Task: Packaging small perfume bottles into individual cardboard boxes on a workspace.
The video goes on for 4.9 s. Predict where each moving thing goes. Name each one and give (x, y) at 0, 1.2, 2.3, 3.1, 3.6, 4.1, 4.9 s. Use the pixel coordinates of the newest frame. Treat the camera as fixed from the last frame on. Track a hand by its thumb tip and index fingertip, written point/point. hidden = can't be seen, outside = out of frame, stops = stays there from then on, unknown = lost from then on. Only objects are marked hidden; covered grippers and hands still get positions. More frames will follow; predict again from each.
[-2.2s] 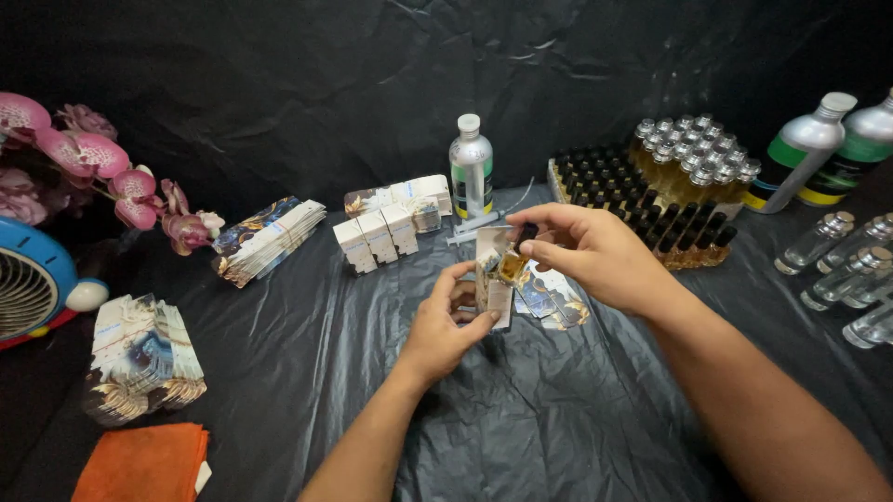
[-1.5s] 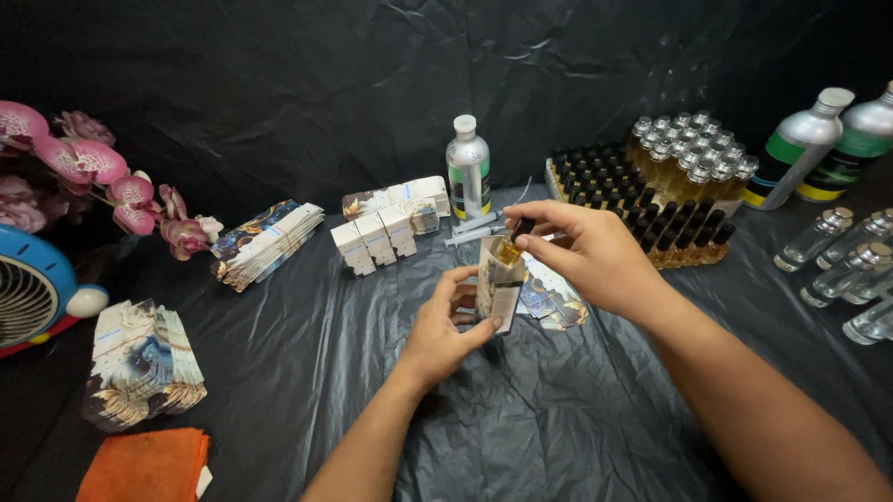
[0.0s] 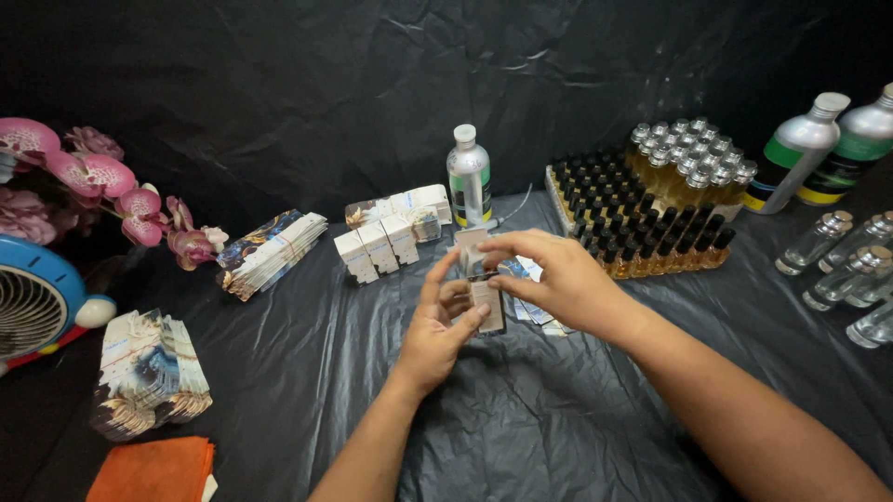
small printed cardboard perfume box: (484, 298) (499, 308) (481, 279) (407, 265) (319, 271) (327, 265) (328, 265)
left hand: (484, 308)/(455, 253) (496, 318)/(478, 270) (456, 282)/(459, 274) (416, 270)/(383, 236) (330, 276)/(299, 249) (338, 277)/(311, 249) (339, 282)/(312, 258)
right hand: (493, 280)/(478, 243) (491, 262)/(478, 254) (488, 272)/(477, 236) (484, 323)/(468, 299) (473, 343)/(472, 329) stops

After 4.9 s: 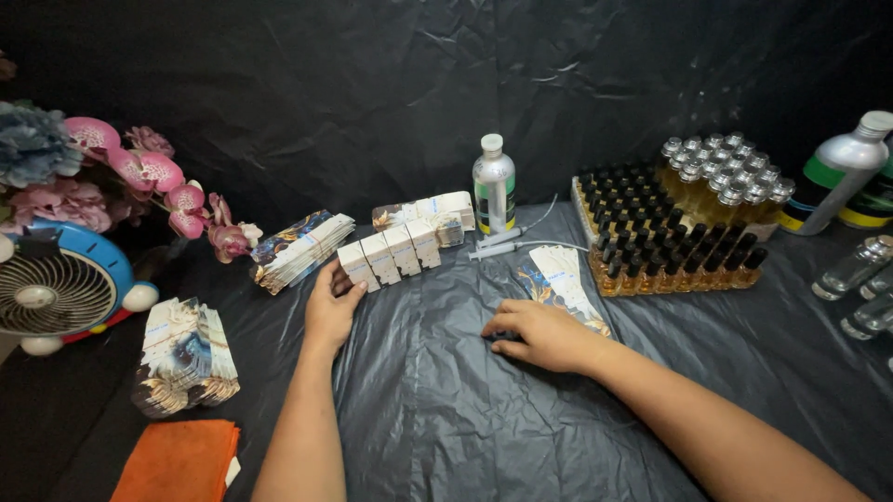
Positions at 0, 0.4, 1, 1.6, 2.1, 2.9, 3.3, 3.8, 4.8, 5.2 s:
small printed cardboard perfume box: hidden hidden hidden hidden hidden (550, 291) (541, 293) (536, 279) (534, 283) (525, 276)
left hand: (366, 284)/(342, 259) (363, 283)/(342, 259) (365, 282)/(343, 260) (368, 282)/(337, 255) (430, 265)/(421, 255) (499, 289)/(494, 301) (494, 286)/(493, 299) (491, 284)/(493, 300) (538, 321)/(526, 297) (537, 318)/(501, 257)
right hand: (494, 350)/(492, 337) (494, 349)/(491, 335) (493, 348)/(491, 337) (495, 347)/(491, 336) (515, 307)/(507, 297) (552, 310)/(554, 280) (555, 313)/(549, 261) (550, 304)/(547, 258) (537, 267)/(524, 256) (553, 246)/(536, 246)

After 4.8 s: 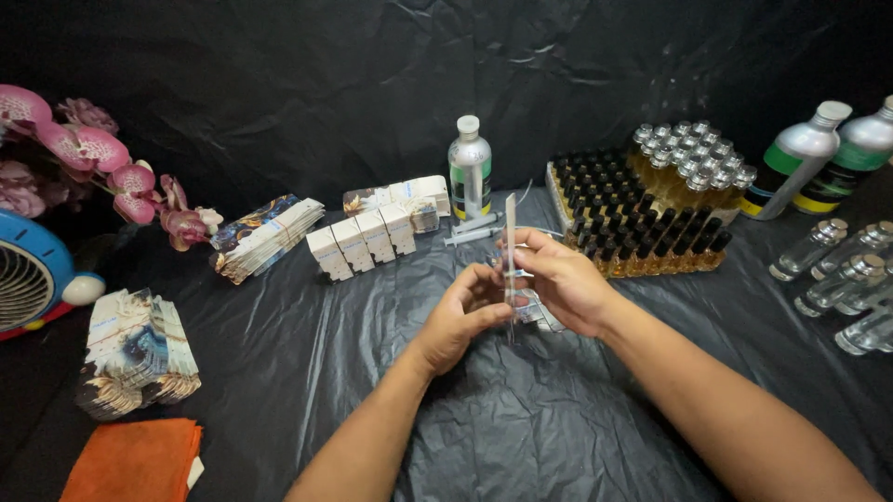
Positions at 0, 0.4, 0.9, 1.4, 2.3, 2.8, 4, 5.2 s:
small printed cardboard perfume box: (509, 269) (500, 262) (506, 269) (509, 277) (520, 275) (500, 264) (509, 264) (485, 274)
left hand: (513, 308)/(501, 284) (513, 304)/(476, 242) (504, 314)/(480, 245) (509, 318)/(488, 253) (512, 313)/(505, 260) (506, 289)/(493, 263) (509, 292)/(500, 277) (485, 276)/(431, 222)
right hand: (513, 253)/(499, 241) (528, 231)/(511, 231) (521, 259)/(515, 247) (523, 273)/(523, 252) (541, 273)/(528, 251) (497, 282)/(500, 235) (521, 237)/(524, 228) (499, 273)/(487, 227)

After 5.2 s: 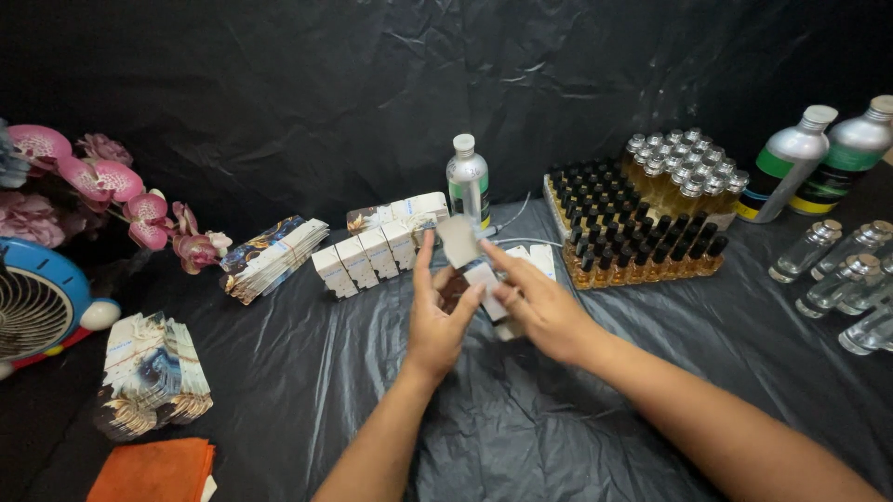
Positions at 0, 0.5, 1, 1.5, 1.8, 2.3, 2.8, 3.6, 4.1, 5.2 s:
small printed cardboard perfume box: (481, 284) (489, 303) (494, 308) (505, 313) (517, 329) (521, 334) (524, 335) (512, 319) (508, 320) (491, 292)
left hand: (482, 287)/(428, 236) (487, 305)/(466, 241) (487, 310)/(476, 254) (503, 317)/(497, 277) (516, 325)/(512, 287) (518, 322)/(515, 290) (520, 325)/(517, 289) (506, 311)/(486, 279) (501, 309)/(478, 279) (474, 287)/(459, 254)
right hand: (494, 283)/(482, 239) (496, 292)/(483, 250) (499, 290)/(488, 264) (517, 267)/(514, 229) (519, 262)/(507, 235) (520, 262)/(508, 250) (518, 262)/(511, 252) (513, 259)/(495, 256) (508, 275)/(496, 269) (493, 321)/(489, 238)

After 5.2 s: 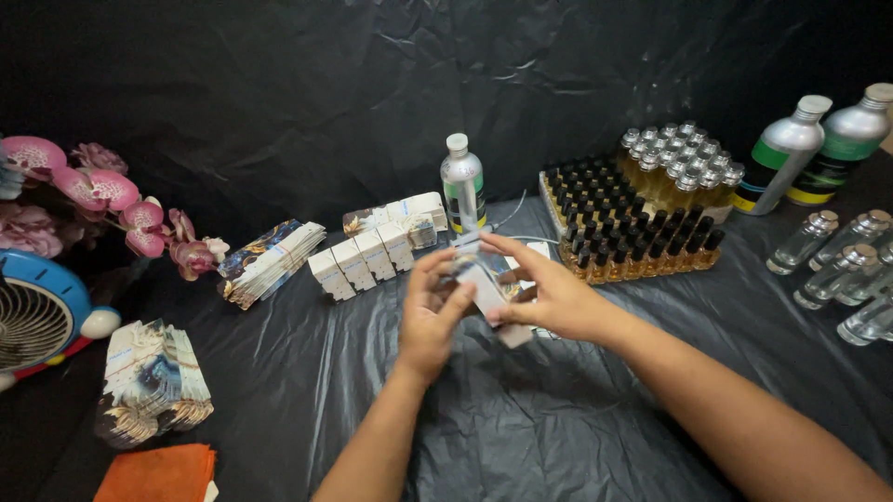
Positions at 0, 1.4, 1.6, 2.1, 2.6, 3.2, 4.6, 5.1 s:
small printed cardboard perfume box: (486, 291) (464, 277) (466, 278) (466, 279) (474, 282) (482, 290) (464, 292) (473, 299)
small amber perfume bottle with black cap: hidden hidden hidden (700, 227) (644, 163) (484, 251) hidden hidden
left hand: (469, 286)/(453, 253) (475, 304)/(458, 282) (476, 305)/(458, 280) (476, 305)/(459, 281) (481, 305)/(465, 282) (492, 316)/(475, 285) (473, 300)/(441, 248) (479, 304)/(449, 251)
right hand: (488, 320)/(483, 237) (708, 191)/(713, 198) (690, 208)/(702, 214) (695, 203)/(702, 207) (670, 146)/(663, 135) (495, 235)/(486, 221) (467, 283)/(460, 251) (477, 283)/(469, 269)

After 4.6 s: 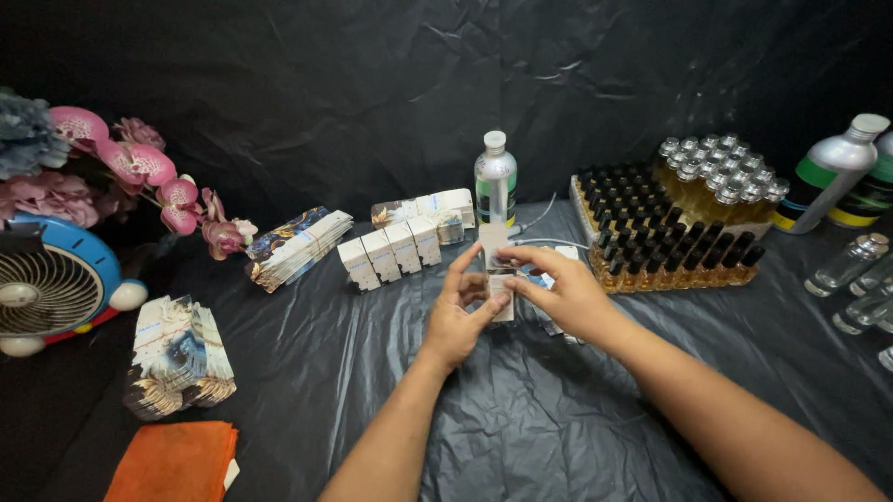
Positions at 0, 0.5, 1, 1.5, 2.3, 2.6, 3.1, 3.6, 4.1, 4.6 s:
small printed cardboard perfume box: (500, 290) (508, 298) (513, 301) (522, 309) (532, 320) (537, 318) (529, 313) (517, 302) stops
left hand: (507, 299)/(476, 245) (513, 304)/(485, 248) (524, 312)/(505, 255) (528, 315)/(520, 272) (539, 321)/(532, 281) (545, 324)/(538, 282) (537, 317)/(527, 272) (524, 309)/(497, 264) (520, 303)/(504, 267) (519, 303)/(493, 263)
right hand: (505, 281)/(499, 249) (515, 282)/(506, 267) (525, 263)/(508, 242) (528, 258)/(528, 221) (530, 255)/(524, 249) (523, 258)/(526, 247) (536, 253)/(524, 244) (529, 255)/(508, 250) (528, 264)/(507, 253) (522, 274)/(506, 266)

